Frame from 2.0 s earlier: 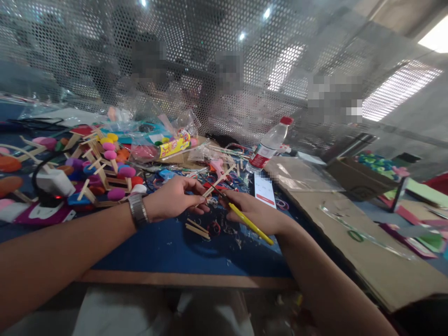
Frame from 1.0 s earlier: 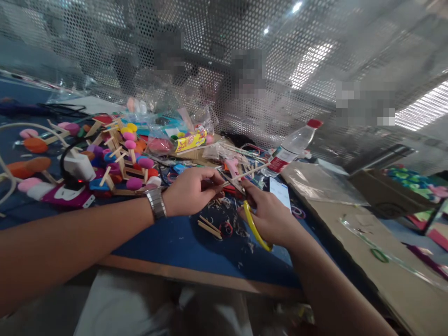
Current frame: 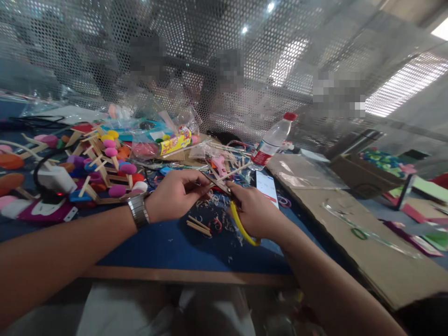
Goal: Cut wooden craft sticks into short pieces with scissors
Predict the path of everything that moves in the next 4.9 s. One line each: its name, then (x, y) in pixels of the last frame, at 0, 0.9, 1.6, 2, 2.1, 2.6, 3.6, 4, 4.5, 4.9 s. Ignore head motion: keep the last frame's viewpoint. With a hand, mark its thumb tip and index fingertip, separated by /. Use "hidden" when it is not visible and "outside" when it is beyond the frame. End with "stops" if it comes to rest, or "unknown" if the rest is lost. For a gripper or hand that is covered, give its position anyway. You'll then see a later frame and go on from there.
scissors with yellow and red handles: (233, 204) (232, 199) (225, 202) (225, 204) (223, 204) (215, 198) (222, 193) stops
thin wooden craft stick: (231, 175) (223, 172) (218, 175) (223, 176) (223, 176) (210, 163) (214, 166) stops
left hand: (210, 189)/(211, 190) (208, 189)/(208, 181) (214, 194)/(211, 190) (215, 190)/(211, 178) (214, 187)/(211, 178) (205, 167)/(201, 169) (203, 176)/(203, 187) stops
right hand: (233, 206)/(220, 190) (229, 204)/(220, 197) (221, 206)/(213, 199) (221, 209)/(214, 203) (219, 208)/(214, 203) (212, 210)/(208, 180) (218, 204)/(209, 194) (222, 204)/(205, 193) stops

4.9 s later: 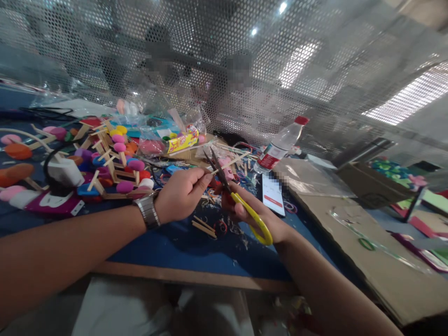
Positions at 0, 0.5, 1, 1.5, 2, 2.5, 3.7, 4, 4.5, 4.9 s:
right hand: (237, 206)/(215, 191) (223, 203)/(219, 197) (223, 202)/(221, 200) (220, 201)/(214, 192) (222, 202)/(223, 201) (222, 202)/(213, 193) (220, 203)/(212, 194) (219, 201)/(220, 201) (222, 200)/(218, 200) (221, 201)/(223, 203)

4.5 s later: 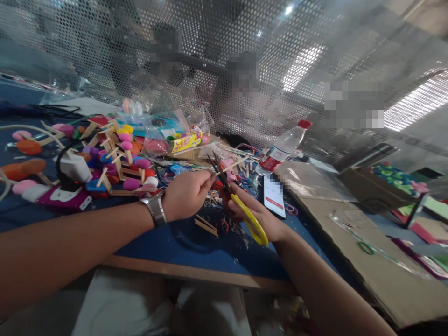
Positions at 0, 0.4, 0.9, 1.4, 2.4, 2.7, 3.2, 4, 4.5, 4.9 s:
left hand: (215, 177)/(211, 189) (216, 177)/(211, 189) (214, 175)/(210, 186) (215, 174)/(210, 189) (218, 175)/(217, 190) (218, 175)/(215, 192) (216, 173)/(218, 181) (216, 176)/(215, 188) (215, 171)/(209, 190) (216, 173)/(215, 188)
right hand: (226, 199)/(221, 199) (224, 200)/(225, 202) (220, 203)/(222, 200) (221, 205)/(217, 196) (220, 202)/(214, 196) (217, 205)/(214, 196) (226, 199)/(217, 192) (220, 203)/(217, 198) (219, 203)/(215, 193) (218, 202)/(214, 190)

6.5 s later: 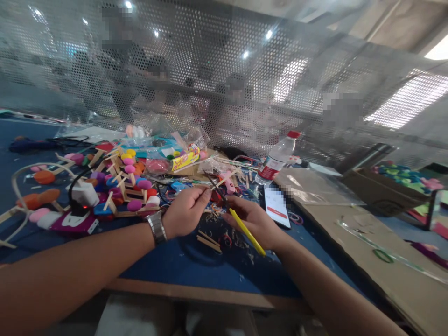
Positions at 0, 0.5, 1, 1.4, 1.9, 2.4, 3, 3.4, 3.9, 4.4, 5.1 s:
scissors with yellow and red handles: (231, 210) (232, 211) (233, 209) (236, 204) (236, 205) (236, 205) (238, 207) (238, 206) (239, 206) (238, 204) (236, 212)
thin wooden craft stick: (221, 182) (222, 182) (222, 181) (222, 182) (222, 182) (218, 180) (217, 179) (217, 179) (217, 179) (221, 175) (233, 185)
left hand: (212, 189)/(210, 204) (215, 191)/(215, 201) (213, 187)/(205, 204) (213, 190)/(213, 201) (213, 191)/(212, 202) (213, 189)/(212, 199) (213, 189)/(208, 202) (213, 188)/(213, 199) (213, 187)/(212, 200) (213, 187)/(210, 202) (221, 197)/(221, 211)
right hand: (218, 218)/(214, 207) (222, 220)/(216, 210) (225, 218)/(217, 209) (226, 216)/(220, 203) (225, 214)/(220, 205) (226, 214)/(220, 209) (228, 217)/(224, 212) (231, 217)/(225, 213) (231, 218)/(226, 211) (226, 214)/(225, 208) (227, 218)/(217, 205)

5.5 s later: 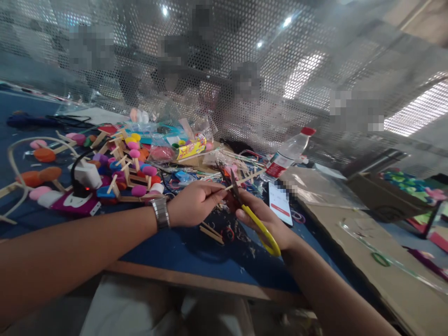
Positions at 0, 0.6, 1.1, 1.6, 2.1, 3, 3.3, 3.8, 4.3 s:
thin wooden craft stick: (244, 180) (252, 182) (255, 181) (260, 188) (255, 186) (259, 185) (258, 185) (255, 191) (258, 190)
left hand: (228, 192)/(226, 207) (225, 194)/(236, 198) (228, 196)/(241, 197) (227, 205)/(238, 201) (226, 200)/(241, 198) (229, 195)/(238, 199) (229, 198)/(242, 199) (228, 200)/(236, 204) (229, 200)/(238, 204)
right hand: (234, 210)/(220, 196) (230, 209)/(230, 193) (230, 212)/(231, 193) (234, 214)/(232, 194) (233, 214)/(230, 194) (231, 211)/(230, 199) (234, 210)/(229, 197) (228, 214)/(231, 204) (241, 212)/(232, 202)

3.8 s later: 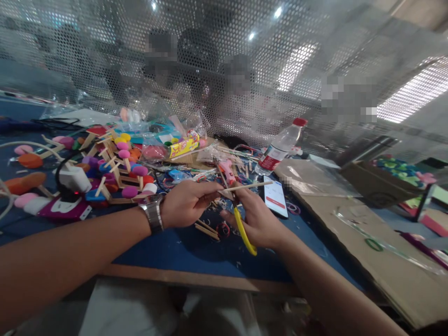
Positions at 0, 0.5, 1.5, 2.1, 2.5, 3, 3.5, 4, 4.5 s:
scissors with yellow and red handles: (237, 211) (238, 212) (238, 212) (234, 206) (225, 199) (233, 198) stops
thin wooden craft stick: (246, 187) (250, 185) (250, 186) (236, 179) (233, 167) (231, 167) (224, 170) (220, 169) (219, 163)
left hand: (220, 197)/(229, 200) (221, 196)/(231, 200) (220, 197)/(230, 201) (218, 192)/(224, 195) (216, 184)/(224, 189) (217, 183)/(222, 192) (215, 182)/(218, 190) (212, 177)/(209, 191) (211, 175)/(205, 188)
right hand: (221, 210)/(224, 200) (235, 208)/(226, 198) (235, 210)/(229, 203) (229, 206)/(227, 202) (224, 212)/(221, 182) (226, 204)/(221, 181) (228, 202)/(221, 200) (227, 201)/(233, 213) (231, 200)/(229, 211)

